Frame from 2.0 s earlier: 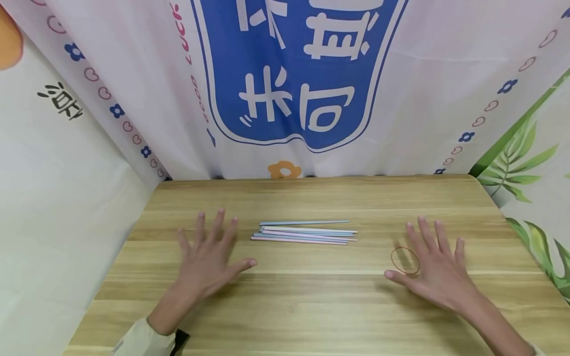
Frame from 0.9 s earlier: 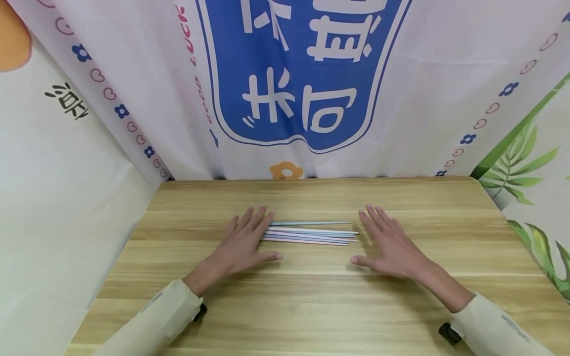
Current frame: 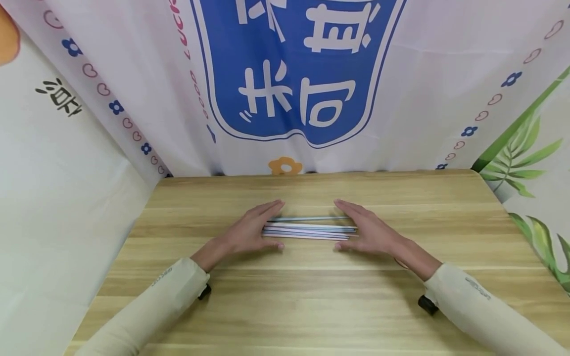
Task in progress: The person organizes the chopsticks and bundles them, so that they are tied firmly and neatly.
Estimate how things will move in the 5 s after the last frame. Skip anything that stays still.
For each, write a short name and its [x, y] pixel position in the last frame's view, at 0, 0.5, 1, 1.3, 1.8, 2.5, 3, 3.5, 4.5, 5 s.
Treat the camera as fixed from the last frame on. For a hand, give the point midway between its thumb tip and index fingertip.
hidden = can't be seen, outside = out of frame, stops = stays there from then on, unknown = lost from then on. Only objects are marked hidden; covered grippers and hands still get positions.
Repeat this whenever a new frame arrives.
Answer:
bunch of pastel chopsticks: [309, 229] [309, 229] [309, 231] [310, 234] [310, 240] [311, 244] [312, 246] stops
left hand: [276, 224] [276, 222] [275, 226] [276, 229] [277, 236] [280, 242] [279, 245] stops
right hand: [327, 223] [325, 225] [325, 226] [327, 229] [328, 238] [331, 247] stops

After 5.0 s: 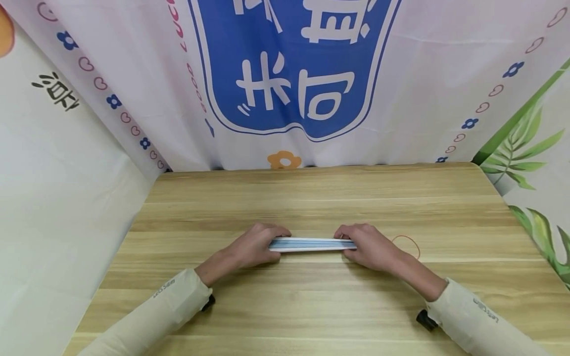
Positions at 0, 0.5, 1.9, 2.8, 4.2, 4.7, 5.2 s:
bunch of pastel chopsticks: [313, 244] [315, 241] [325, 240] [324, 237] [333, 242] [327, 242] [321, 243]
left hand: [278, 244] [279, 240] [290, 241] [288, 236] [297, 245] [292, 246] [287, 246]
right hand: [331, 245] [331, 244] [335, 242] [336, 239] [342, 244] [357, 246] [384, 236]

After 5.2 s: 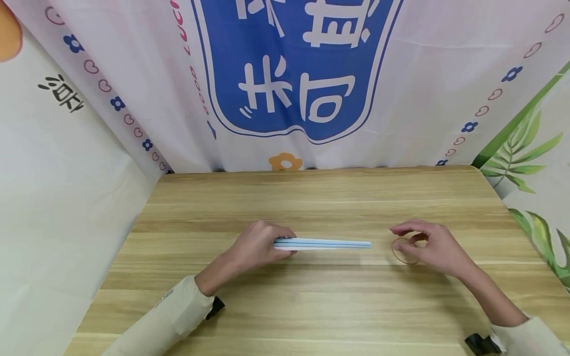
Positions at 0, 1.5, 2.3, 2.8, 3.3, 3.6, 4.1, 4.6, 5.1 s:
bunch of pastel chopsticks: [322, 244] [322, 248] [325, 246] [330, 242] [333, 236] [334, 229] [332, 222] [331, 219] [330, 218]
red rubber band: [406, 251] [404, 255] [389, 250] [383, 238] [380, 238] [375, 233] [370, 229] [365, 230] [361, 234]
left hand: [287, 247] [287, 249] [291, 248] [297, 245] [300, 239] [301, 234] [299, 228] stops
right hand: [384, 238] [386, 245] [382, 235] [372, 228] [365, 229] [365, 237] [362, 232] [352, 248] [348, 236]

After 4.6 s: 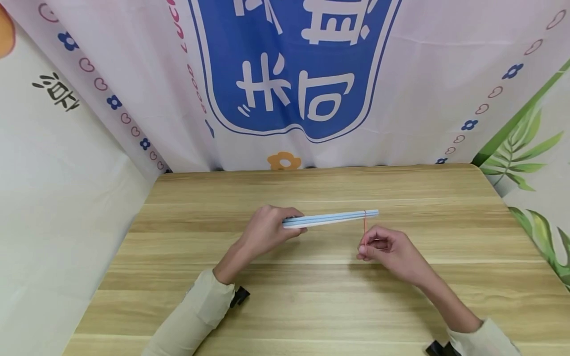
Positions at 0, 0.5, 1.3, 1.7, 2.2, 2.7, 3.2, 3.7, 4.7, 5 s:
red rubber band: [365, 229] [361, 234] [358, 231] [362, 226] [368, 233] [369, 229] [364, 226] [365, 229] [353, 225] [351, 225]
right hand: [352, 248] [348, 236] [349, 231] [358, 225] [364, 223] [352, 226] [349, 224] [349, 224] [335, 249] [328, 248]

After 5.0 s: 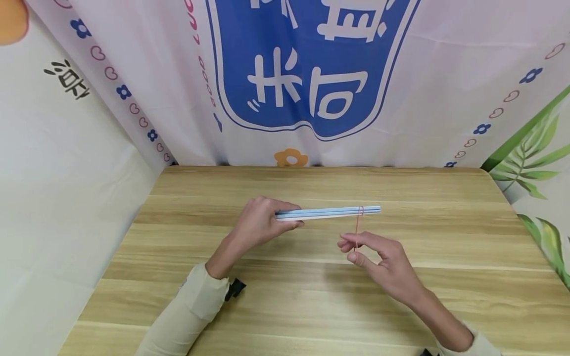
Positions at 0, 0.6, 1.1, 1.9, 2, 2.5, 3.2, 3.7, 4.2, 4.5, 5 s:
right hand: [335, 247] [352, 229] [350, 226] [360, 216] [361, 216] [361, 219] [353, 229] [354, 229] [358, 221] [357, 221] [354, 226]

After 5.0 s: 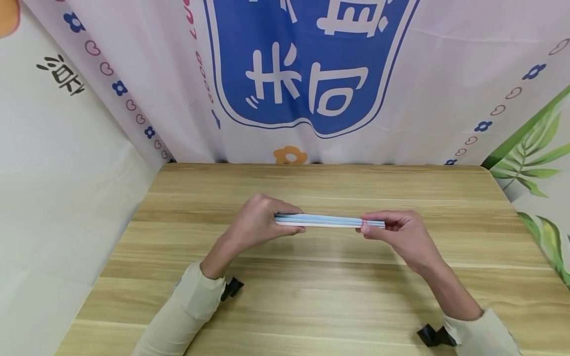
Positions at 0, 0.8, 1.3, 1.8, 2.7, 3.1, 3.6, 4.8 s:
bunch of pastel chopsticks: [330, 222] [330, 220] [331, 221] [334, 230] [334, 224] [337, 230] [338, 225] [338, 230]
red rubber band: [363, 223] [357, 221] [356, 222] [352, 232] [355, 225] [355, 230] [354, 224] [349, 230]
right hand: [353, 225] [347, 222] [350, 224] [341, 231] [348, 225] [342, 230] [344, 226] [336, 232]

